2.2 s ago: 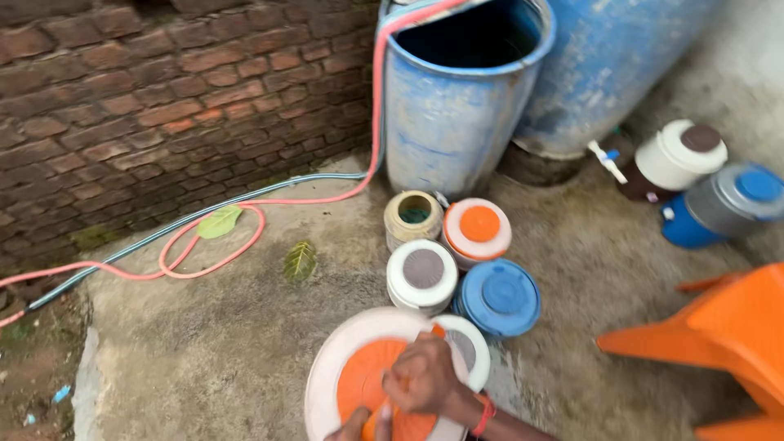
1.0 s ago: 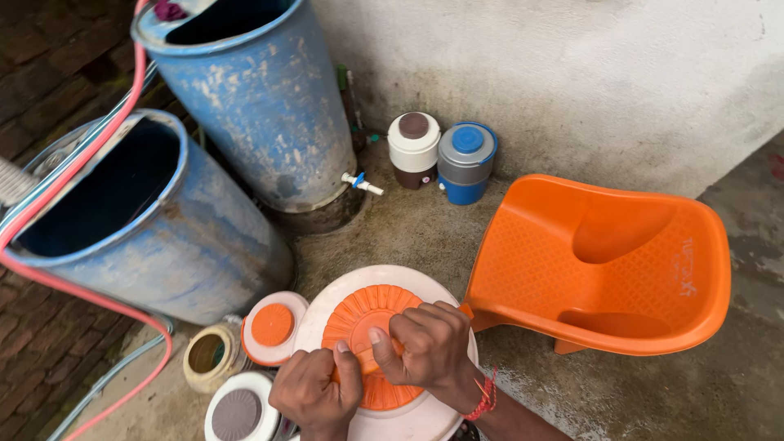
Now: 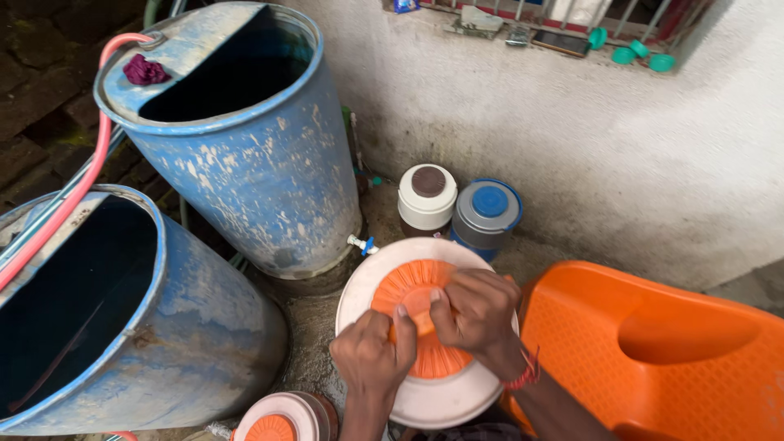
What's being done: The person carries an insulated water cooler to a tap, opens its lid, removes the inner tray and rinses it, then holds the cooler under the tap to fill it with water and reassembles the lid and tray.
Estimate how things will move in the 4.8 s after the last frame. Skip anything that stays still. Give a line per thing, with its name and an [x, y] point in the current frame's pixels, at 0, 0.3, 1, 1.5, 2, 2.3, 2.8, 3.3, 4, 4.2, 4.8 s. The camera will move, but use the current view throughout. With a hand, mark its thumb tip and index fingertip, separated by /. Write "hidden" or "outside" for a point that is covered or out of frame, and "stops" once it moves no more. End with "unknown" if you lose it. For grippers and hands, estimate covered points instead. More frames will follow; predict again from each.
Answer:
pink and orange water cooler: [426, 333] [386, 282] [419, 266] [421, 301] [416, 310] stops
orange ribbed cooler lid: [424, 318] [379, 271] [419, 279] [422, 307] [410, 309] [401, 305] [410, 305] stops
left hand: [397, 309]/[388, 339] [360, 265]/[358, 259] [405, 292]/[413, 310] [422, 319]/[422, 329] [417, 327]/[411, 322] [418, 326]/[408, 322] [402, 308]/[387, 310] [407, 308]/[384, 307] [408, 308]/[390, 303] [408, 308]/[389, 302] [406, 305]/[385, 312]
right hand: [435, 288]/[453, 302] [384, 242]/[407, 258] [415, 255]/[435, 253] [418, 292]/[434, 292] [421, 305]/[423, 301] [423, 306]/[416, 300] [412, 284]/[409, 265] [413, 301]/[404, 276] [415, 307]/[403, 291] [414, 305]/[402, 288] [413, 304]/[412, 283]

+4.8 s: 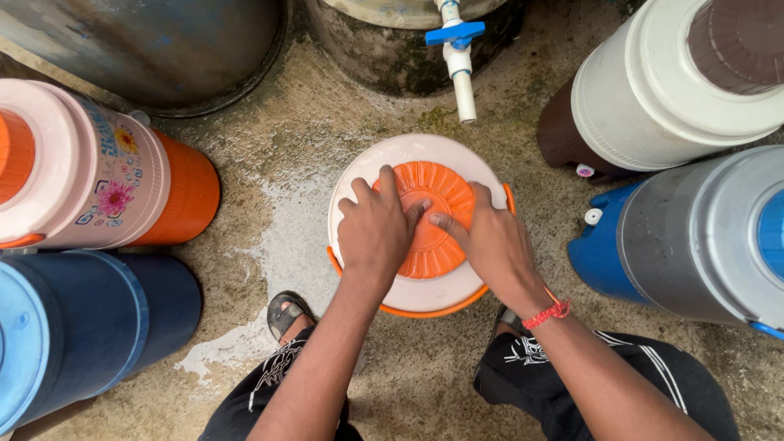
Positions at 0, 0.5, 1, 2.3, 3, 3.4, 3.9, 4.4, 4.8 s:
pink and orange water cooler: [420, 227] [420, 225] [412, 227] [407, 217] [403, 220] stops
orange ribbed cooler lid: [424, 219] [419, 216] [402, 217] stops
left hand: [424, 207]/[385, 177] [400, 190]/[365, 192] [391, 195]/[347, 201] [368, 187]/[351, 171] [370, 278]/[464, 218] [378, 269]/[458, 210] [387, 272]/[452, 201] [398, 270]/[455, 195] [406, 268]/[446, 185]
right hand: [436, 219]/[477, 188] [440, 224]/[485, 202] [412, 236]/[469, 198] [427, 226]/[465, 198] [454, 274]/[462, 179] [453, 271]/[472, 182] [453, 272]/[482, 179] [452, 268]/[479, 179] [454, 263]/[475, 177]

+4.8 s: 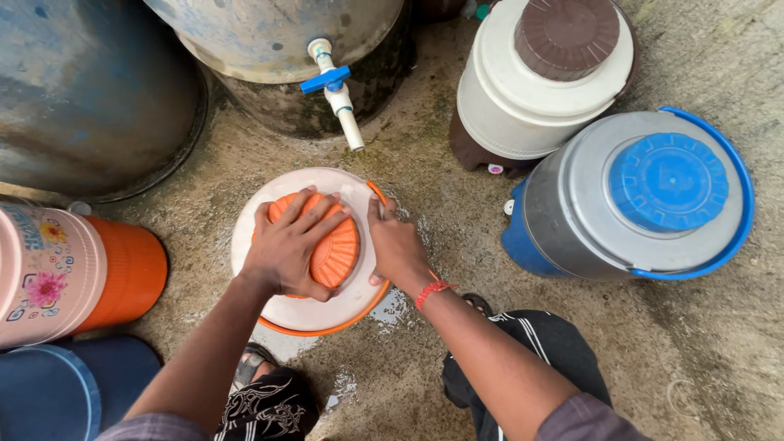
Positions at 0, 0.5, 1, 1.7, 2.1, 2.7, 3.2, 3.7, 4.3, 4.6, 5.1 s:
pink and orange water cooler: [314, 252] [291, 253] [312, 252] [305, 276] stops
orange ribbed cooler lid: [307, 244] [277, 244] [298, 239] [305, 239] [320, 240] [328, 249] [338, 247] [334, 246] [344, 251] stops
left hand: [326, 295]/[346, 210] [334, 271]/[294, 196] [340, 285]/[301, 251] [252, 236]/[252, 229] [274, 241]/[268, 246] [289, 245]/[274, 253] [323, 253]/[264, 232] [299, 242]/[271, 249] [310, 246]/[283, 248] [328, 262]/[292, 256] [280, 234]/[302, 246]
right hand: [376, 280]/[377, 197] [354, 242]/[361, 200] [387, 252]/[389, 242] [368, 201]/[366, 183] [360, 228]/[367, 211] [360, 216]/[365, 223] [369, 218]/[382, 169] [356, 223]/[369, 217] [364, 246]/[390, 223] [349, 233]/[361, 202] [286, 190]/[290, 136]

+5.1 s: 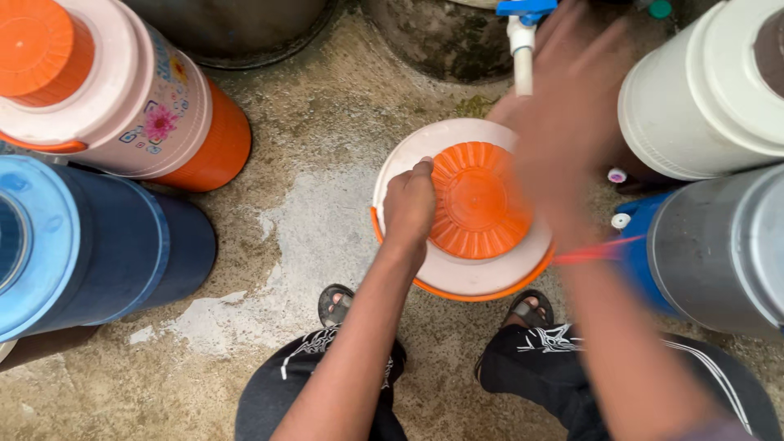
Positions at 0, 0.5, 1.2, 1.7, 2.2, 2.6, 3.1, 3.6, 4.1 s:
left hand: [424, 158]/[429, 180] [450, 165]/[433, 168] [463, 189]/[419, 158] [453, 186]/[408, 158] [439, 170]/[380, 122] [459, 186]/[425, 123] [439, 162]/[389, 102] [438, 174]/[414, 171] [436, 169]/[384, 124]
right hand: [490, 109]/[520, 52] [471, 183]/[497, 132] [478, 216]/[532, 162] [490, 198]/[525, 159] [498, 164]/[525, 125] [485, 200]/[513, 229] [509, 176]/[547, 161] [514, 151]/[550, 99] [496, 175]/[541, 141]

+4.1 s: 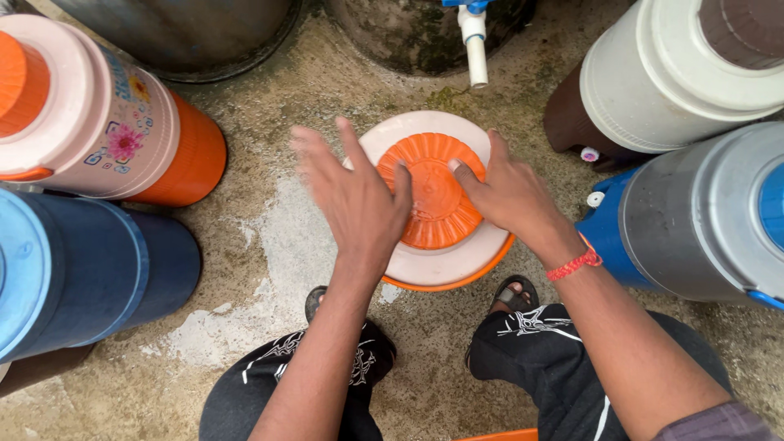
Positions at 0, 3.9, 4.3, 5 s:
orange ribbed cooler lid: [430, 191] [452, 172] [423, 192] [435, 188]
left hand: [392, 164]/[336, 124] [449, 160]/[431, 166] [403, 176]/[366, 144] [400, 128]/[337, 85]
right hand: [455, 165]/[498, 126] [482, 147]/[506, 132] [461, 158]/[484, 157] [516, 136]/[537, 123]

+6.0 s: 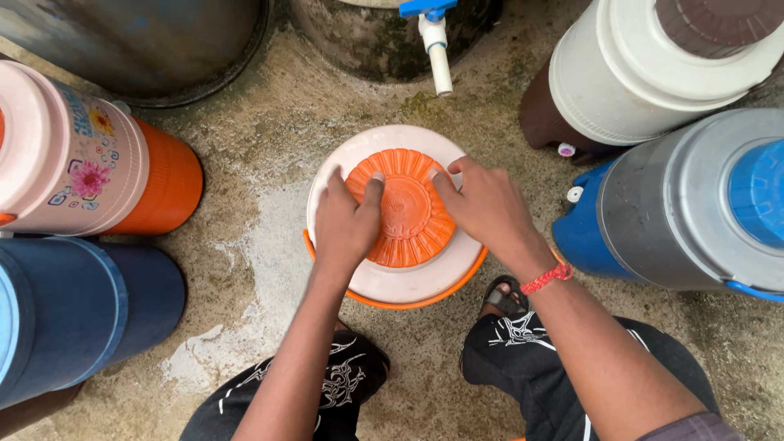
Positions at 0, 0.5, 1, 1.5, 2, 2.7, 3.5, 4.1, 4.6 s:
orange ribbed cooler lid: [401, 207] [400, 210] [400, 206] [401, 206] [404, 206] [408, 204] [407, 143] [371, 115] [390, 132]
left hand: [378, 177]/[333, 166] [373, 178]/[322, 170] [357, 155]/[280, 121] [357, 156]/[288, 120] [352, 166]/[317, 186] [383, 175]/[346, 171] [330, 137]/[337, 120] [319, 143]/[347, 128] [337, 157]/[354, 142]
right hand: [435, 175]/[452, 169] [432, 179]/[450, 178] [446, 174]/[462, 206] [449, 166]/[467, 201] [446, 144]/[453, 142] [446, 157]/[459, 194] [462, 139]/[466, 113] [417, 193]/[423, 164] [454, 149]/[454, 114]

